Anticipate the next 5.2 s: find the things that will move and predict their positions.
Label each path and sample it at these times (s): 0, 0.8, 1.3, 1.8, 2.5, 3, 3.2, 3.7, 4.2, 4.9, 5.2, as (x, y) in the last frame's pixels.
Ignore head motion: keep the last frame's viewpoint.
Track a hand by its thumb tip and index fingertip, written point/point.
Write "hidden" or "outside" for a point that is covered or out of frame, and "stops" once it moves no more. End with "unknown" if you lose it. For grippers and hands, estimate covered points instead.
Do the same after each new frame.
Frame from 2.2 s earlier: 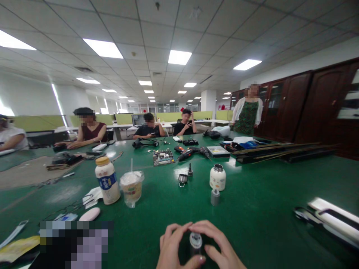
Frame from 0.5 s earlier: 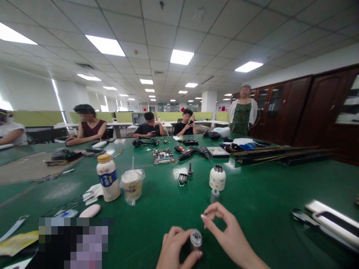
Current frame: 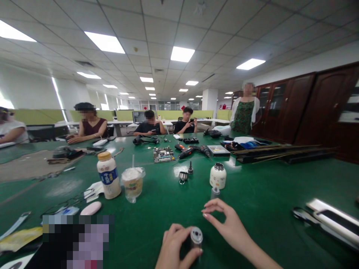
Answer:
left hand: (198, 250)/(198, 231) (199, 249)/(200, 232) (198, 250)/(200, 232) (198, 250)/(198, 230) (198, 251)/(199, 230) (197, 251)/(199, 231) (197, 250)/(198, 229) (192, 252)/(194, 225) (195, 231)/(196, 231) (183, 216)/(185, 214) (186, 220)/(187, 216)
right hand: (205, 215)/(205, 210) (197, 232)/(193, 227) (200, 228)/(197, 214) (209, 215)/(208, 206) (199, 230)/(194, 225) (199, 231)/(196, 219) (197, 240)/(191, 224) (195, 238)/(195, 225) (192, 241)/(194, 233) (193, 248)/(197, 238) (191, 247)/(196, 238)

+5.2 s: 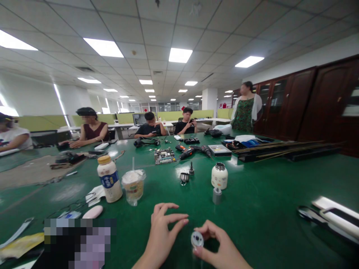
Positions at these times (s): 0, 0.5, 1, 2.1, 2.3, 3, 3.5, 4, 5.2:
tiny silver screw: hidden hidden hidden (200, 216) (195, 233) hidden hidden hidden hidden
left hand: (187, 222)/(189, 218) (195, 235)/(203, 223) (197, 260)/(197, 226) (198, 259)/(200, 232) (197, 257)/(200, 232) (198, 257)/(201, 234) (198, 257)/(201, 232) (198, 258)/(201, 234) (180, 225)/(180, 219)
right hand: (194, 250)/(199, 240) (194, 249)/(199, 241) (210, 246)/(201, 238) (204, 219)/(204, 220) (198, 233)/(196, 234) (197, 236)/(195, 232) (207, 221)/(208, 219) (195, 237)/(196, 232) (196, 254)/(196, 241)

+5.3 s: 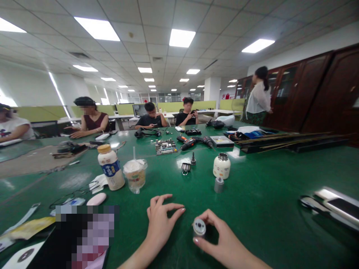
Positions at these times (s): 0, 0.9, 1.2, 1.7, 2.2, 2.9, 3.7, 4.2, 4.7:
left hand: (182, 209)/(184, 207) (202, 224)/(200, 215) (198, 215)/(199, 216) (180, 213)/(178, 205) (202, 225)/(206, 224) (201, 244)/(203, 225) stops
right hand: (199, 239)/(199, 229) (198, 238)/(200, 231) (198, 239)/(201, 231) (198, 240)/(199, 231) (198, 239)/(200, 230) (208, 222)/(205, 216) (209, 208)/(208, 203) (199, 225)/(194, 222) (203, 212)/(204, 205)

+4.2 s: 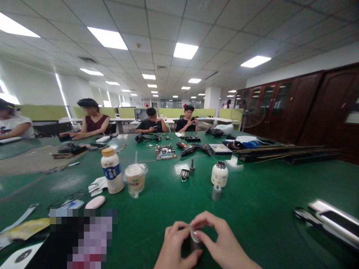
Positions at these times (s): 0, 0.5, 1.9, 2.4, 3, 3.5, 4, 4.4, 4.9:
right hand: (196, 231)/(191, 228) (201, 218)/(201, 211) (206, 216)/(206, 208) (197, 229)/(197, 219) (199, 224)/(199, 216) (207, 216)/(206, 206) (198, 227)/(197, 219) (200, 224)/(199, 215) (206, 211)/(207, 204)

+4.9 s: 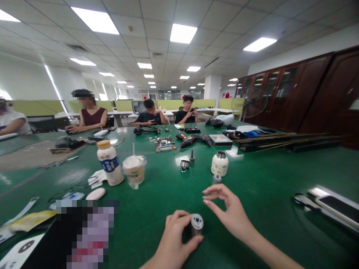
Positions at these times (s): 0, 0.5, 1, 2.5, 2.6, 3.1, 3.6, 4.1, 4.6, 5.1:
tiny silver screw: (203, 197) (199, 205) hidden hidden hidden hidden hidden hidden hidden hidden
left hand: (200, 239)/(201, 223) (200, 239)/(201, 221) (200, 238)/(201, 221) (193, 215)/(198, 213) (196, 218)/(199, 216) (196, 236)/(193, 206) (197, 233)/(199, 216) (198, 235)/(198, 218) (198, 236)/(198, 218) (198, 235)/(199, 216)
right hand: (206, 201)/(207, 193) (203, 207)/(205, 199) (197, 214)/(199, 206) (198, 235)/(194, 221) (198, 234)/(194, 223) (209, 236)/(194, 216) (197, 219)/(193, 218) (208, 204)/(204, 201) (204, 205)/(201, 200) (198, 218)/(194, 216)

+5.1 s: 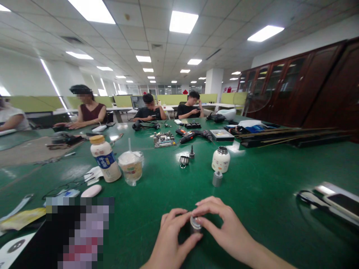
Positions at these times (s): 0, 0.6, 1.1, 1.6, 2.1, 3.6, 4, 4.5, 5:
tiny silver screw: hidden (201, 205) (205, 198) hidden hidden (203, 204) (203, 195) (199, 204) hidden
right hand: (197, 217)/(193, 215) (202, 204)/(204, 198) (205, 200)/(205, 196) (197, 214)/(197, 211) (199, 211)/(197, 205) (203, 205)/(203, 203) (204, 199)/(207, 196) (202, 205)/(205, 202) (201, 211)/(201, 206)

